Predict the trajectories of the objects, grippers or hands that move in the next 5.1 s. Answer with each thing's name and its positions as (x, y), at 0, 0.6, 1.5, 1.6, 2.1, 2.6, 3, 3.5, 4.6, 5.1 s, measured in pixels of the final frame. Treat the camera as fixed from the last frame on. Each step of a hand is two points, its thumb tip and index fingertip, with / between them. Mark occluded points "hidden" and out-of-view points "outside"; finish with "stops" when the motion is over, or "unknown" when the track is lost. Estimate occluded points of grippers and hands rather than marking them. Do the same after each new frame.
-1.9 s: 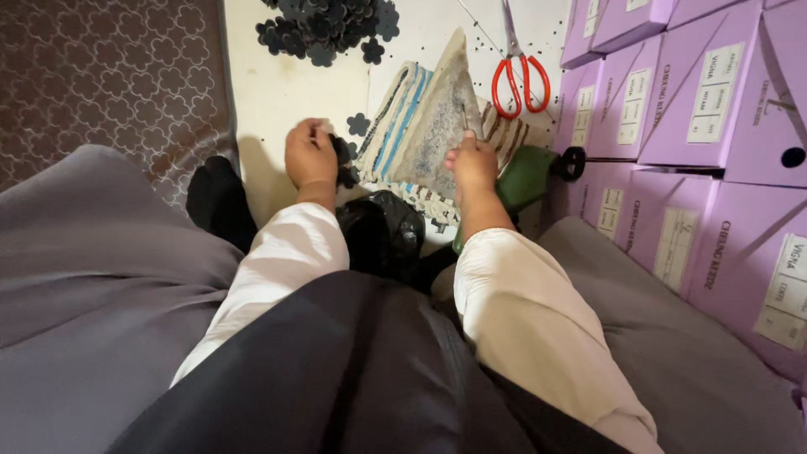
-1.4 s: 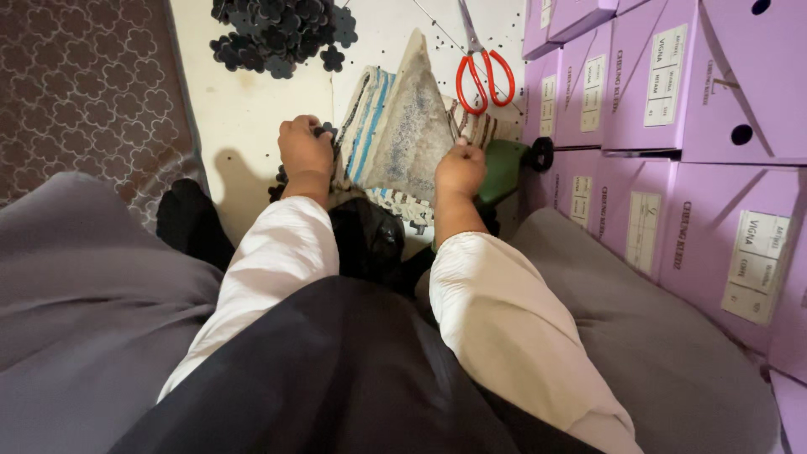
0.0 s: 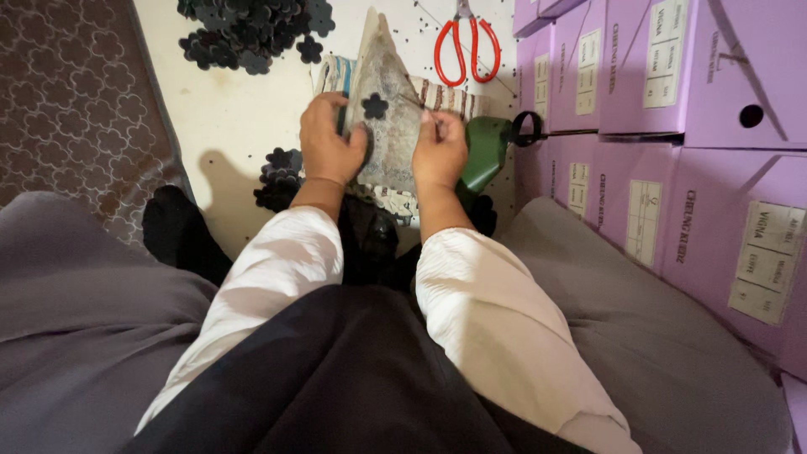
thin metal hole punch: (417, 103) (386, 108) stops
left hand: (359, 126)/(345, 102) (366, 111)/(333, 95) (370, 113)/(337, 98) (371, 111)/(336, 95) (373, 123)/(342, 98) (373, 115)/(343, 89) (384, 107)/(377, 91) (362, 114)/(326, 83) (367, 114)/(327, 79) (365, 121)/(331, 81)
right hand: (426, 111)/(431, 116) (403, 110)/(407, 104) (394, 112)/(396, 104) (392, 113)/(395, 102) (394, 111)/(398, 102) (391, 111)/(395, 98) (384, 104)/(387, 97) (389, 101)/(393, 94) (384, 106)/(387, 97) (383, 109)/(384, 100)

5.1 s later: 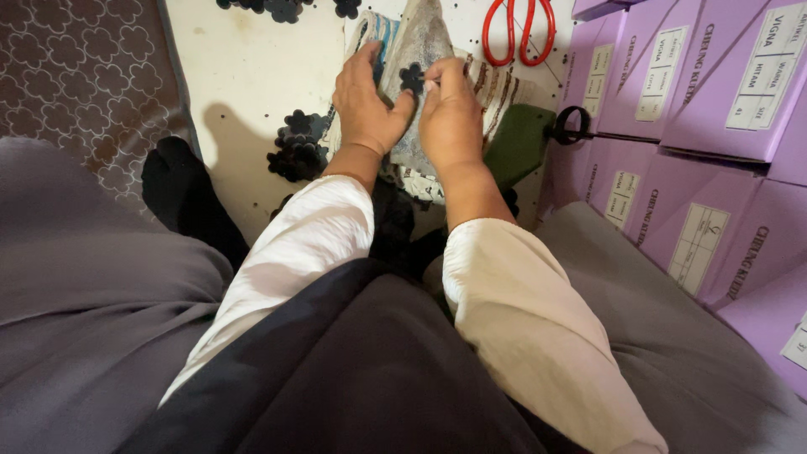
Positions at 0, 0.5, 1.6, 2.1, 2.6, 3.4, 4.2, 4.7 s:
left hand: (406, 94)/(375, 42) (423, 77)/(422, 51) (406, 83)/(364, 33) (406, 82)/(364, 34) (409, 83)/(367, 33) (411, 83)/(367, 34) (410, 84)/(370, 34) (428, 78)/(430, 49)
right hand: (431, 84)/(434, 73) (426, 73)/(437, 65) (433, 71)/(436, 71) (423, 77)/(431, 74) (444, 73)/(450, 72) (427, 76)/(433, 74) stops

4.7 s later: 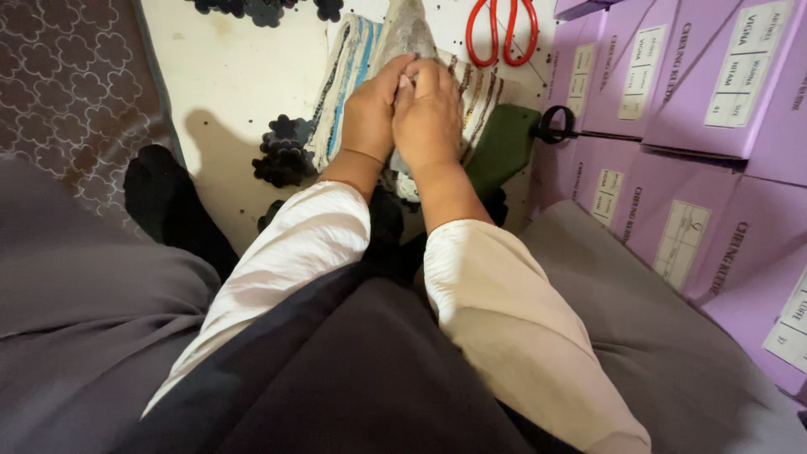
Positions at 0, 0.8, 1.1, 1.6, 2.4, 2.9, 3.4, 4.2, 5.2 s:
green plastic shoe last: (501, 146) (493, 154) (475, 97) (431, 97) (451, 34) (449, 38) (439, 54) (427, 93) (488, 147)
left hand: (407, 82)/(409, 54) (409, 80)/(405, 69) stops
right hand: (403, 82)/(411, 71) (471, 143)/(490, 159) (436, 107)/(480, 88) (399, 124)/(457, 79) (401, 92)/(487, 39) (405, 95)/(477, 50) (399, 104)/(461, 53) (397, 124)/(450, 72) (479, 132)/(524, 144)

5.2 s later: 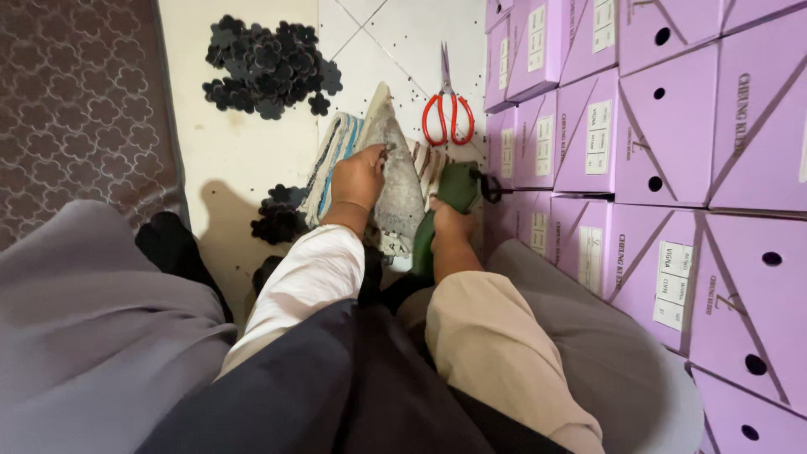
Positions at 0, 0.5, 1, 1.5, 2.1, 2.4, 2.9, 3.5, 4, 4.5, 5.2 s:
thin metal hole punch: (385, 150) (398, 151) (417, 168) (414, 189) (412, 195) (409, 189) (393, 183) (408, 183) (430, 169) (421, 165) (415, 173)
green plastic shoe last: (450, 202) (469, 203) stops
black flower cutout: hidden hidden hidden (394, 170) (402, 182) (402, 184) (388, 176) (328, 152) (392, 161) stops
left hand: (383, 156)/(385, 146) (395, 159)/(397, 150) (411, 173)/(415, 154) (396, 175)/(384, 161) (404, 184)/(396, 175) (400, 187)/(392, 177) (383, 172)/(379, 161) (331, 139)/(327, 139) (397, 157)/(393, 164) (399, 165)/(396, 174) (398, 166)/(382, 179)
right hand: (442, 188)/(478, 197) (396, 166)/(405, 142) (417, 170)/(419, 159) (418, 198)/(423, 188) (418, 203)/(423, 199) (417, 194)/(417, 202) (399, 191)/(397, 193) (407, 184)/(395, 196) (413, 173)/(412, 177) (402, 172)/(398, 165) (392, 176)/(390, 171)

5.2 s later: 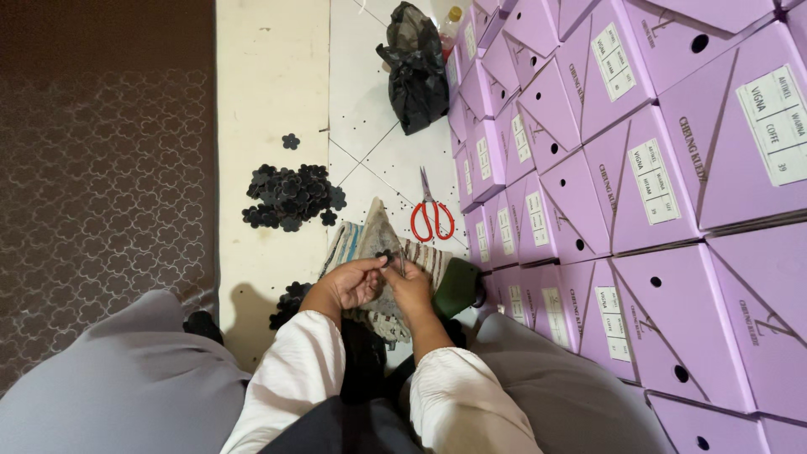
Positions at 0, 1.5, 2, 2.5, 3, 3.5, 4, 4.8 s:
thin metal hole punch: (402, 262) (409, 258) (409, 261) (411, 259) (431, 263) hidden hidden hidden
black flower cutout: (383, 257) (399, 250) (400, 254) (401, 260) (377, 238) (336, 256) (274, 209) hidden
left hand: (387, 257)/(374, 268) (397, 255)/(396, 258) (397, 257)/(396, 260) (399, 261)/(397, 259) (373, 239)/(378, 239) (341, 249)/(344, 253) (277, 208)/(266, 201) (306, 301)/(297, 287)
right hand: (383, 266)/(382, 263) (400, 260)/(401, 260) (403, 261)/(403, 258) (405, 262)/(404, 272) (425, 260)/(418, 270) (408, 272)/(403, 281) (408, 274)/(406, 285) (406, 285)/(401, 285)

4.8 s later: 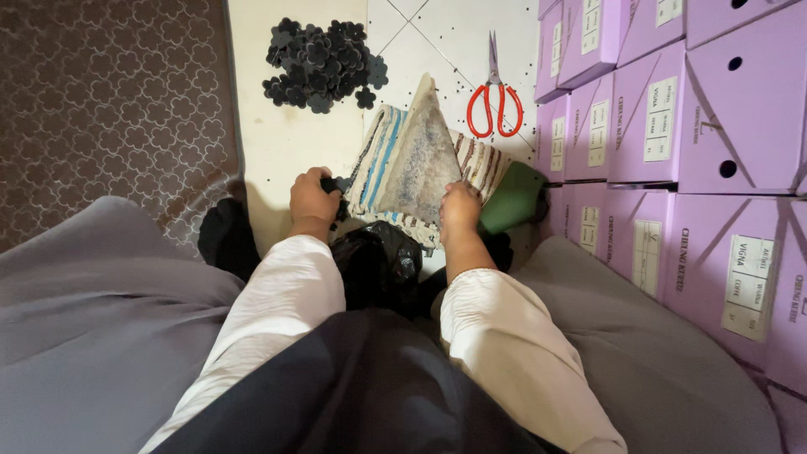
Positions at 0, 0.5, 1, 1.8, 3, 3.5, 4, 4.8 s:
thin metal hole punch: hidden hidden (452, 175) (436, 172) (431, 168) (429, 167) stops
black flower cutout: (330, 185) (346, 144) (429, 150) (416, 165) (414, 160) stops
left hand: (338, 193)/(329, 177) (338, 135)/(339, 138) (420, 150)/(426, 146) (414, 171)/(395, 136) (411, 164)/(389, 159) (410, 159)/(389, 158) (410, 153)/(389, 156) (410, 165)/(384, 158)
right hand: (454, 186)/(448, 186) (443, 179)/(437, 178) (441, 175)/(434, 177) (448, 164)/(443, 166) (435, 164)/(432, 161) (430, 165)/(428, 163) stops

